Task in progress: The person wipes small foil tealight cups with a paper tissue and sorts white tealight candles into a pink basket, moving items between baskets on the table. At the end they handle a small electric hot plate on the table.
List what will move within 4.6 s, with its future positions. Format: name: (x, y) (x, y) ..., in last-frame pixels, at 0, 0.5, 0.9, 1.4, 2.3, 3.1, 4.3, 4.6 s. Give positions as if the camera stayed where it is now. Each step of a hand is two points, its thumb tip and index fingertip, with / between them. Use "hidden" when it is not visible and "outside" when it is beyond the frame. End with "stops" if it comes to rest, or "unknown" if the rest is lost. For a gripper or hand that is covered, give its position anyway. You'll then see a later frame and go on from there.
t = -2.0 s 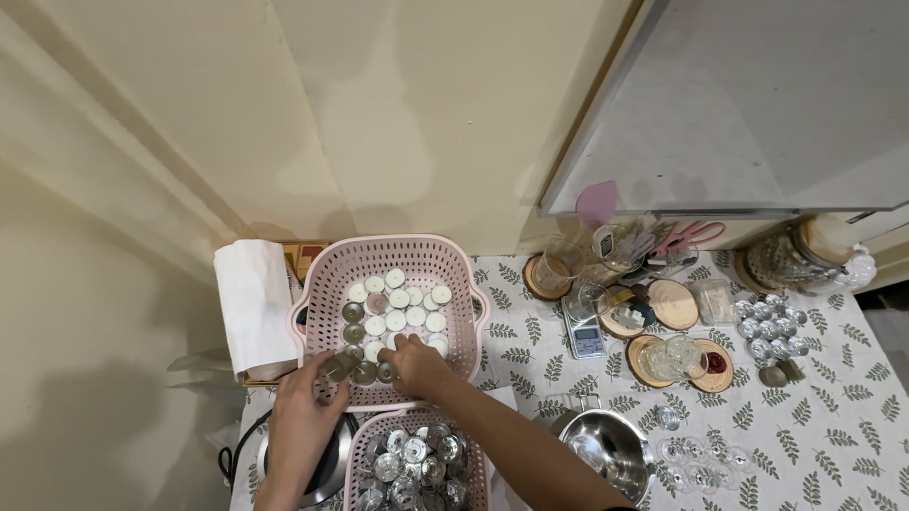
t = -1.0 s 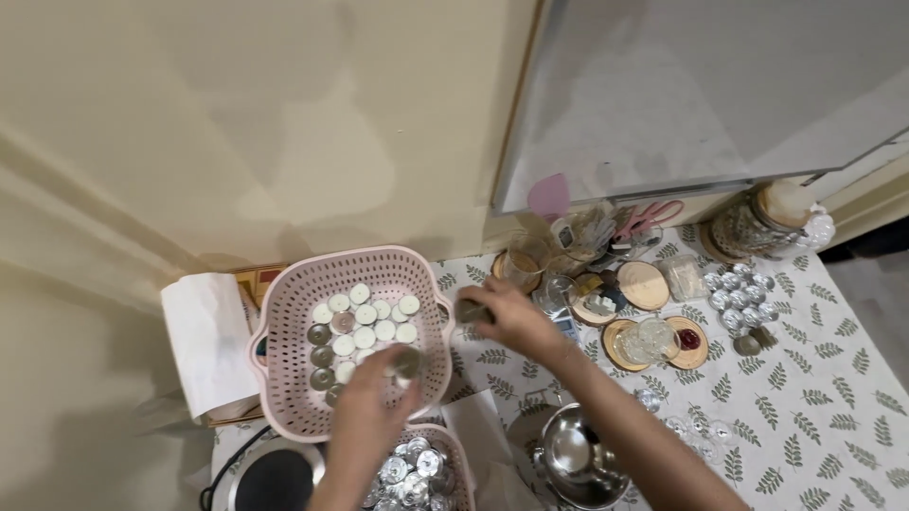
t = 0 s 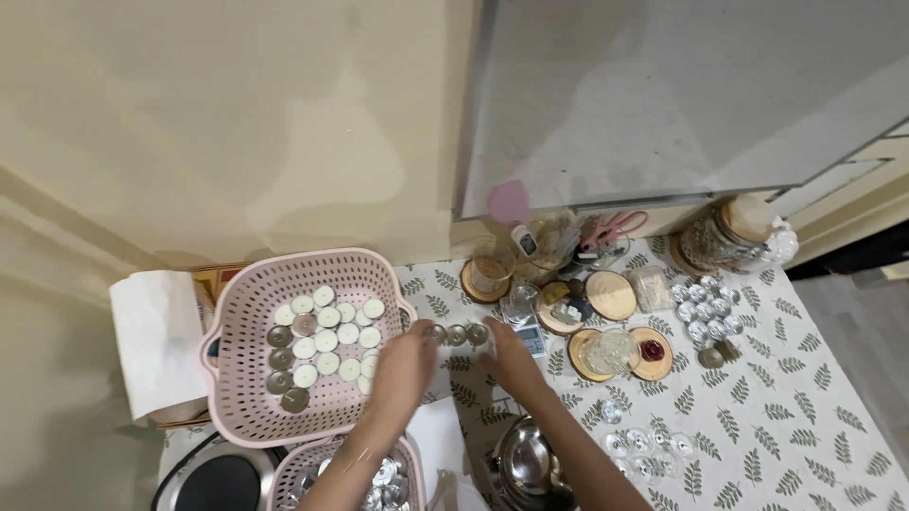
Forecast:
olive green tealight candle: (295, 400) (337, 396) (372, 392) (421, 387) (472, 351) stops
olive green tealight candle: (280, 382) (280, 382) (280, 382) (280, 382) (285, 369) (451, 368) (442, 356) (440, 353)
left hand: (425, 346)/(425, 331) (294, 387)/(288, 385) (313, 394)/(269, 371) (365, 403)/(354, 392) (301, 383)/(280, 376) (369, 394)/(356, 359) (353, 378)/(323, 329) (357, 403)/(318, 337)
right hand: (482, 358)/(486, 318) (450, 404)/(454, 386) (431, 411)/(433, 394) (399, 412)/(418, 378) (450, 393)/(467, 372) (439, 372)/(462, 365) (361, 413)/(379, 357) (343, 409)/(348, 368)

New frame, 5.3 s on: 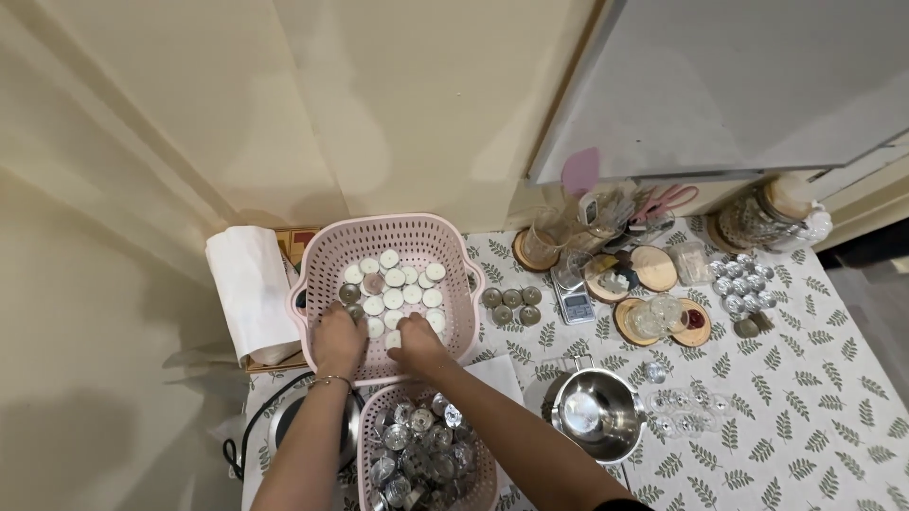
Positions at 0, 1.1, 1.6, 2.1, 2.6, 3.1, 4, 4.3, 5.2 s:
olive green tealight candle: (354, 311) (523, 344) (520, 321) stops
olive green tealight candle: (349, 294) (349, 294) (351, 301) (449, 300) (507, 337) (507, 338) stops
left hand: (363, 320)/(341, 316) (381, 314)/(359, 292) (359, 318)/(342, 288) (438, 300)/(453, 296) (510, 340)/(492, 323) (496, 304)/(474, 297) (490, 297)/(482, 298) (490, 296)/(482, 294) (496, 291)/(481, 298)
right hand: (391, 356)/(400, 332) (511, 347)/(531, 335) (508, 331)/(538, 319) (529, 334)/(558, 318) (564, 314)/(560, 305) (549, 287)/(545, 301) (543, 317)/(538, 327) (560, 312)/(550, 315) (551, 318)/(527, 336)

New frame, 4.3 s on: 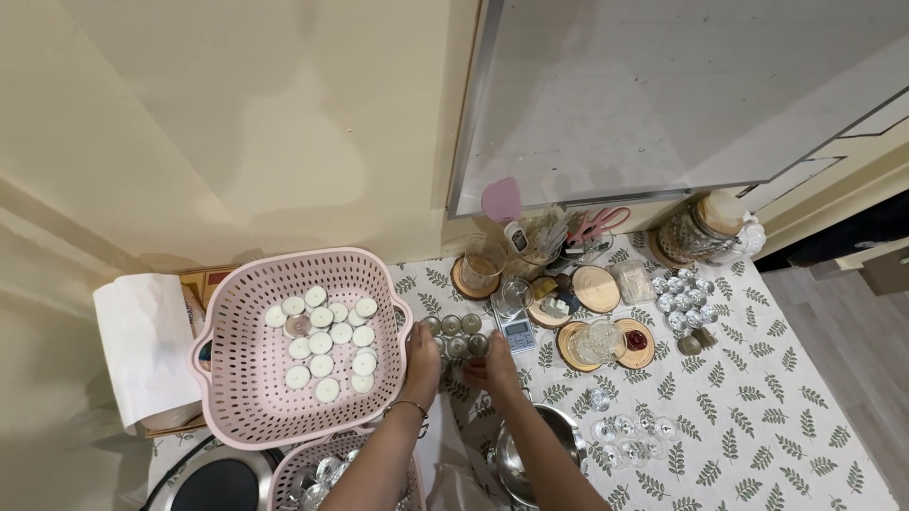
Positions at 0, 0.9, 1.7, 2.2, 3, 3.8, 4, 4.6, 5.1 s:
white paper tissue: (454, 495) (454, 495) (454, 495) (454, 495) outside outside outside outside outside
left hand: (424, 323)/(421, 320) (429, 318)/(418, 323) outside outside/(316, 504) outside/(310, 508) outside outside outside outside
right hand: (500, 335)/(494, 337) (492, 342)/(470, 360) (445, 484)/(444, 468) (488, 491)/outside outside outside outside outside outside

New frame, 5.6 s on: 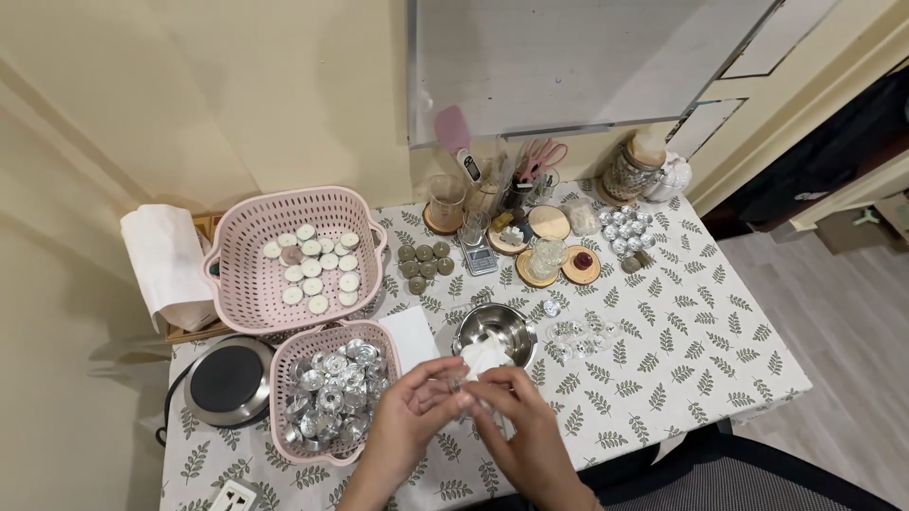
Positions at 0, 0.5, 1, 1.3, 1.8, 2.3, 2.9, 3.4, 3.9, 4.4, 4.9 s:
white paper tissue: (484, 366) (471, 371) (433, 417) (427, 388) (438, 385) (448, 382) (448, 382) (448, 382) (431, 388) (449, 411) (457, 435)
clear plastic tealight cup: (457, 387) (451, 374) (440, 366) (379, 330) (495, 350) (625, 344) (603, 332) (607, 323) stops
left hand: (460, 394)/(458, 357) (466, 410)/(455, 349) (448, 391)/(433, 347) (386, 350)/(372, 314) (468, 342)/(495, 355) (384, 361)/(385, 355) (334, 388)/(337, 385) (313, 376)/(308, 360) (322, 364)/(316, 355) (328, 366)/(311, 349) (317, 362)/(313, 359)
right hand: (480, 395)/(473, 376) (472, 409)/(463, 387) (448, 395)/(441, 382) (447, 376)/(445, 359) (487, 373)/(498, 341) (613, 353)/(628, 342) (604, 346)/(609, 322) (575, 363)/(575, 349) (447, 400)/(441, 386) (466, 387)/(448, 376) (467, 389)/(466, 392)

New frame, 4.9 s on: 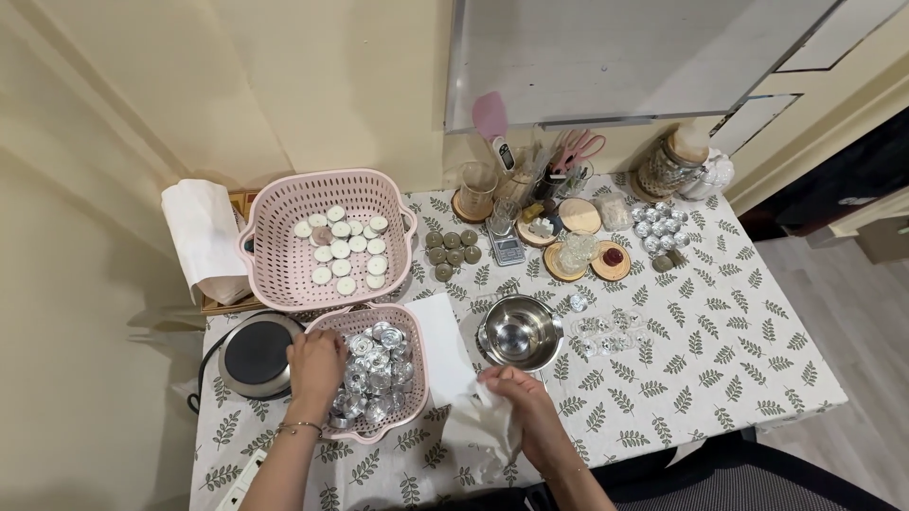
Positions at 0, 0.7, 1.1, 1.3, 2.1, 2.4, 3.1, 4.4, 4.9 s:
white paper tissue: (480, 429) (486, 438) (494, 452) (525, 410) (510, 369) (495, 369) (533, 379) (607, 388) (530, 409)
clear plastic tealight cup: hidden (441, 347) (458, 355) (463, 356) (482, 368) (480, 376) (501, 364) (534, 364) (472, 336)
left hand: (342, 348)/(338, 345) (447, 367)/(436, 329) (463, 376)/(447, 347) (472, 376)/(452, 332) (486, 389)/(488, 345) (483, 389)/(486, 351) (505, 380)/(497, 346) (526, 380)/(530, 347) (478, 355)/(460, 327)
right hand: (492, 384)/(490, 387) (480, 384)/(471, 384) (489, 395)/(481, 385) (517, 379)/(513, 370) (506, 391)/(498, 365) (492, 401)/(483, 379) (511, 392)/(501, 379) (563, 387)/(547, 360) (528, 382)/(515, 374)

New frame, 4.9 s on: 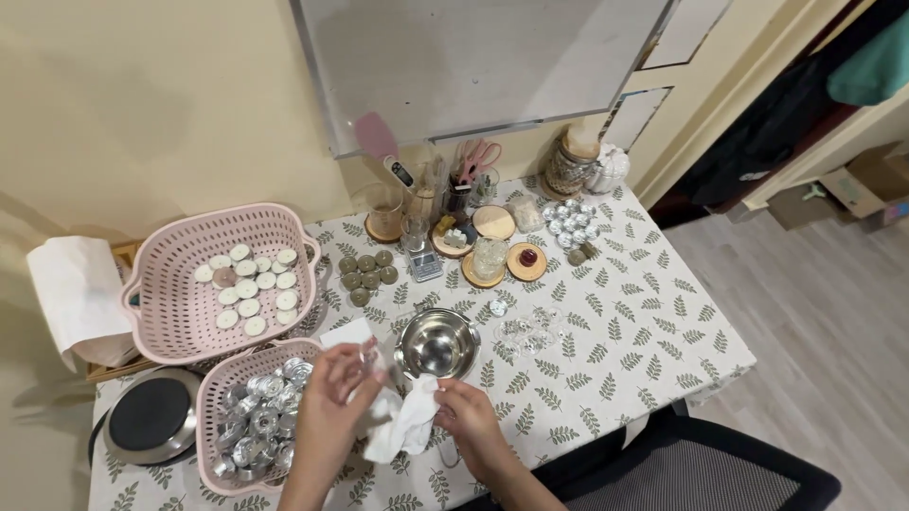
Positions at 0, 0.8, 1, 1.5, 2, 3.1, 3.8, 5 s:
white paper tissue: (403, 422) (414, 368) (414, 368) (425, 364) (396, 371) (240, 387) (147, 452) (219, 448)
clear plastic tealight cup: (369, 358) (395, 356) (460, 351) (584, 321) (562, 318) stops
left hand: (378, 376)/(363, 350) (396, 377)/(376, 352) (445, 366)/(446, 345) (398, 415)/(381, 342) (365, 383)/(363, 377) (318, 401)/(317, 404) (246, 445)/(267, 426) (313, 435)/(340, 422)
right hand: (441, 394)/(430, 389) (427, 368)/(421, 346) (466, 367)/(455, 338) (581, 319)/(606, 305) (559, 315)/(568, 296) (360, 391)/(360, 382) (379, 387)/(372, 392) (385, 370)/(375, 362)

